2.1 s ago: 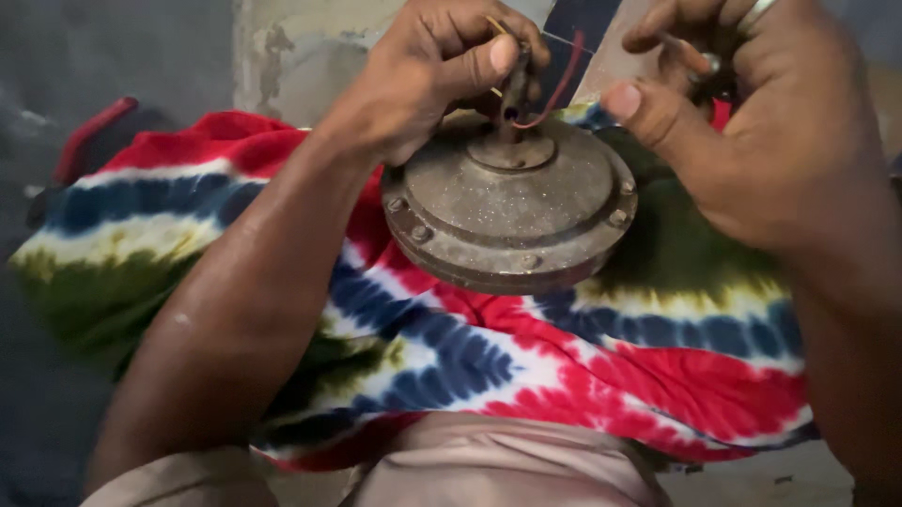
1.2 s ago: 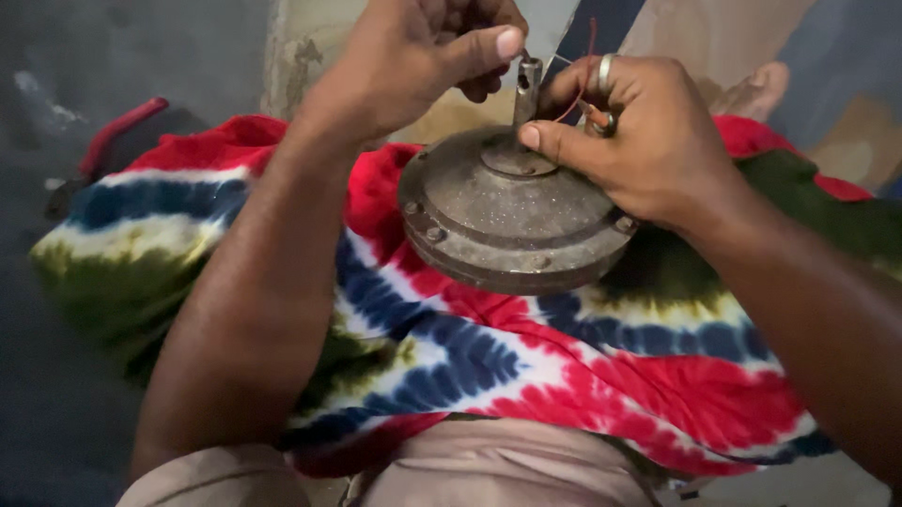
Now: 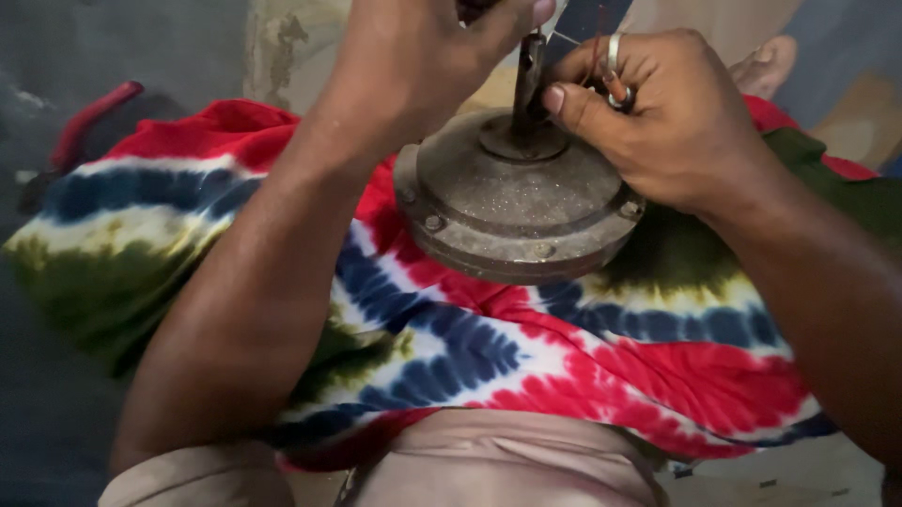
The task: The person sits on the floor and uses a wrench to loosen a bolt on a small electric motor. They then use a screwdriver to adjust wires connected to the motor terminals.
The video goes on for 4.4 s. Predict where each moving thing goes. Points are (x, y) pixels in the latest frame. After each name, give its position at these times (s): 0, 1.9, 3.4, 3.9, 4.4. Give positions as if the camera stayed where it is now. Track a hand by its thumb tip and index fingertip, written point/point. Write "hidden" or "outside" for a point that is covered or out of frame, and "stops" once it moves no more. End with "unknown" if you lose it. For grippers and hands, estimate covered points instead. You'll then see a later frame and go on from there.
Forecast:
left hand: outside/(508, 11) (535, 0)/outside (529, 8)/(513, 4) outside/(525, 8) unknown
right hand: (552, 96)/(549, 105) (563, 34)/(570, 30) (561, 27)/(564, 35) (555, 18)/(552, 38) (566, 38)/(561, 43)

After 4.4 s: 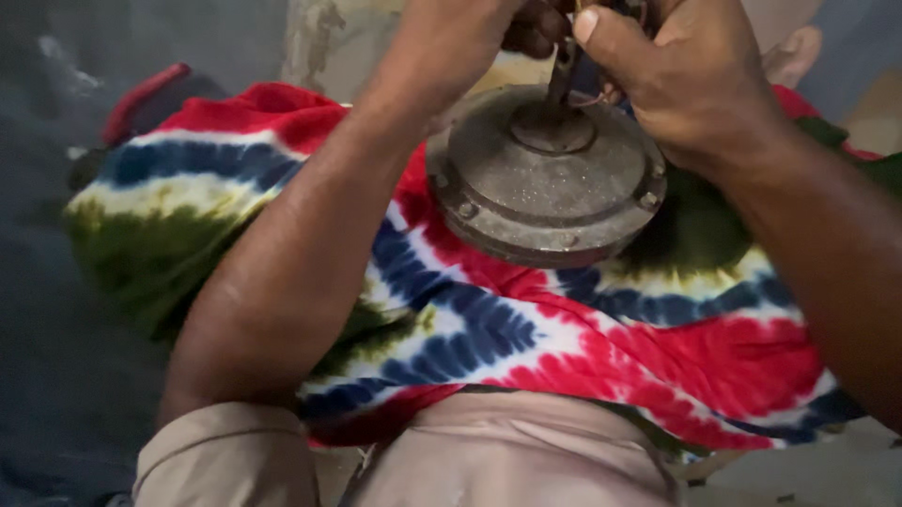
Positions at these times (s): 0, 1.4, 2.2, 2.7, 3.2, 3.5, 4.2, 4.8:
round metal fan motor with wires: (547, 172) (543, 175) (548, 173) (545, 177) (543, 181) (529, 175) (528, 174) (525, 169)
small orange screwdriver: hidden (509, 22) outside outside (647, 42) (648, 137) (527, 272) (563, 254)
right hand: (587, 29)/(582, 34) outside (596, 27)/(603, 14) (606, 24)/(621, 11) (598, 158)/(611, 81) (610, 234)/(655, 166) (554, 278)/(551, 258) (560, 274)/(575, 234)

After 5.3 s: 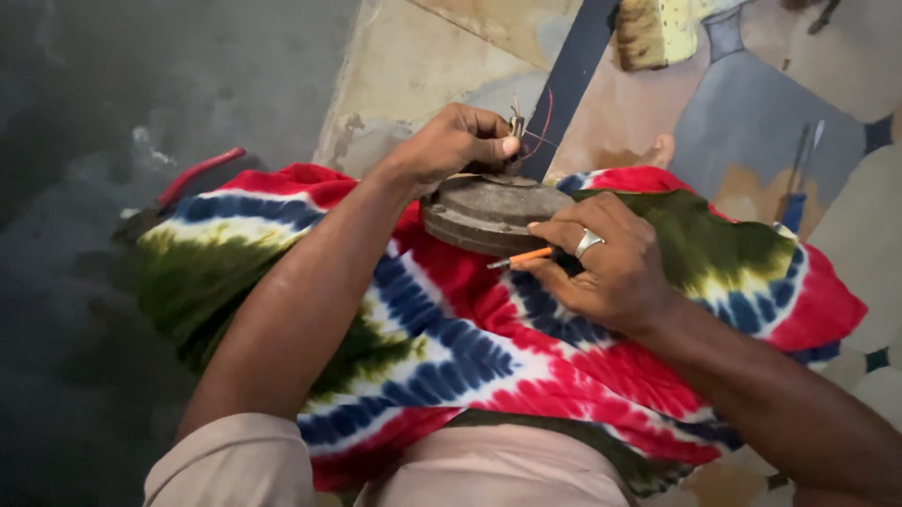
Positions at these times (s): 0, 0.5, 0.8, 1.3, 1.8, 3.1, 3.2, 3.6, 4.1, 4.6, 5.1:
small orange screwdriver: (533, 255) (529, 244) (547, 227) (529, 161) (542, 162) (539, 150) (547, 154) (548, 153) (551, 151) (541, 147) (549, 163)
left hand: (518, 144)/(513, 160) (521, 132)/(520, 161) (519, 128)/(510, 157) (520, 128)/(510, 157) (521, 130)/(505, 154) (521, 124)/(517, 147) (521, 123)/(516, 149) (523, 123)/(518, 148) stops
right hand: (520, 266)/(538, 228) (518, 268)/(537, 223) (541, 258)/(549, 211) (541, 173)/(528, 152) (549, 169)/(548, 159) (548, 158)/(545, 148) (553, 161)/(548, 152) (554, 158)/(548, 146) (564, 157)/(554, 142) (574, 165)/(556, 151) (564, 169)/(566, 163)

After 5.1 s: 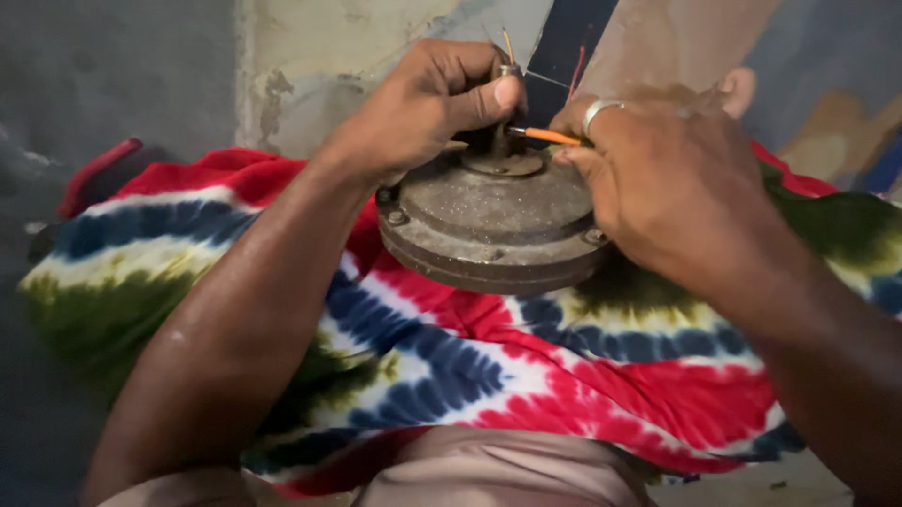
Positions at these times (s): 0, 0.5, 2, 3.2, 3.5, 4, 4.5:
small orange screwdriver: (554, 137) (556, 131) (532, 131) (517, 131) (518, 137) (579, 98) (561, 106)
left hand: (519, 91)/(512, 120) (516, 95)/(515, 120) (518, 99)/(512, 117) (502, 98)/(482, 118) (502, 93)/(484, 119) (503, 92)/(483, 107) (516, 95)/(490, 111)
right hand: (576, 150)/(579, 133) (575, 145)/(566, 122) (546, 137)/(536, 142) (527, 144)/(551, 129) (545, 141)/(544, 127) (524, 136)/(545, 118) (517, 139)/(536, 138)

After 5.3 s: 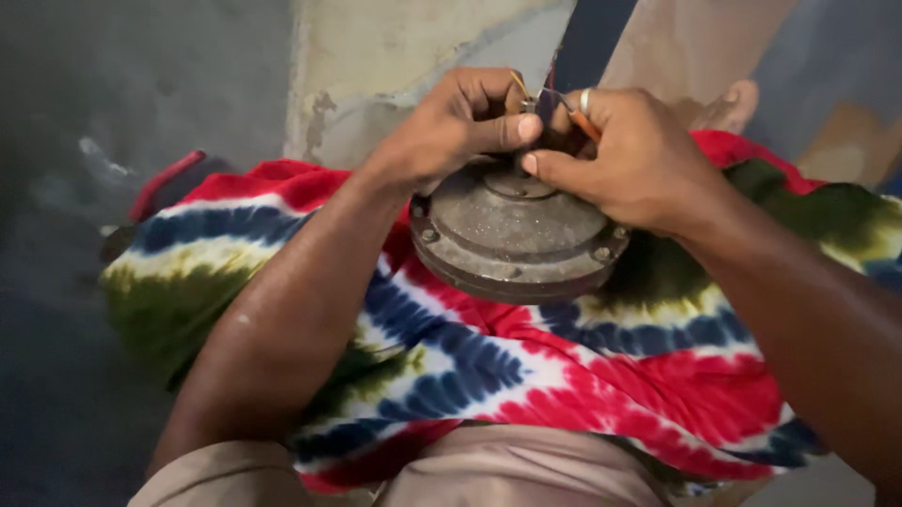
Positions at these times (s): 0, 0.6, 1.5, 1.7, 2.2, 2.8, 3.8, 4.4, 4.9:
round metal fan motor with wires: (519, 228) (515, 220) (516, 225) (517, 226) (518, 229) (520, 224) (513, 227) (507, 228) (501, 224)
small orange screwdriver: (585, 124) (605, 129) (629, 143) (619, 148) (705, 188) (611, 155) (581, 167) (550, 163) (566, 166)
right hand: (534, 163)/(548, 160) (547, 167)/(564, 165) (581, 151)/(594, 136) (566, 164)/(578, 158) (604, 197)/(593, 169) (574, 188)/(574, 155) (584, 187)/(601, 162) (570, 187)/(570, 167) (579, 201)/(580, 189)

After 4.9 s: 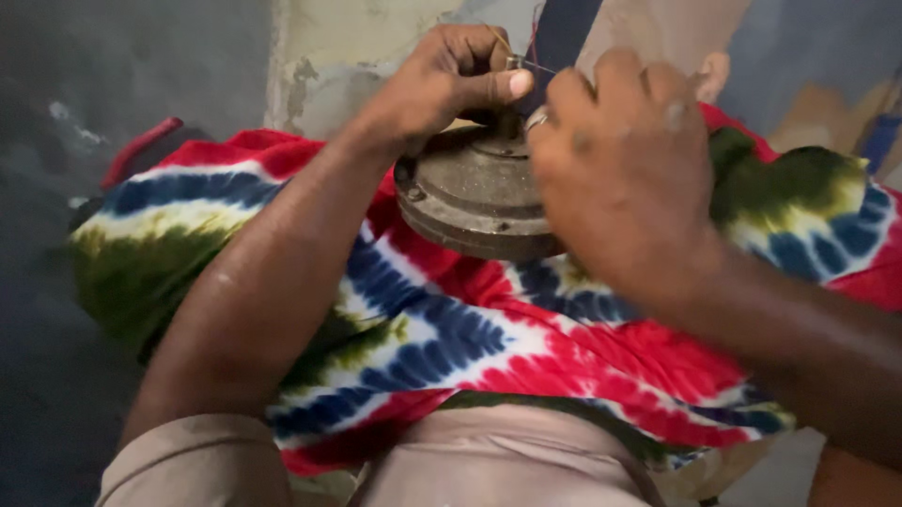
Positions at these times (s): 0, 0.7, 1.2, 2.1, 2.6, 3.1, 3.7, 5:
round metal fan motor with wires: (486, 184) (502, 186) (494, 185) (500, 181) (504, 181) (494, 181) (490, 186) (506, 188)
small orange screwdriver: (548, 117) (571, 120) (537, 110) (550, 110) (543, 112) (548, 105) (531, 108) (538, 124)
left hand: (522, 86)/(496, 96) (513, 78)/(500, 98) (512, 79)/(501, 97) (513, 76)/(508, 102) (513, 76)/(512, 103) (512, 81)/(506, 104) (510, 80)/(508, 105) (512, 86)/(512, 109)
right hand: (561, 152)/(563, 141) (592, 143)/(589, 113) (559, 128)/(553, 118) (554, 124)/(560, 100) (557, 120)/(557, 101) (563, 120)/(573, 104) (566, 126)/(568, 126) (549, 128)/(547, 115)

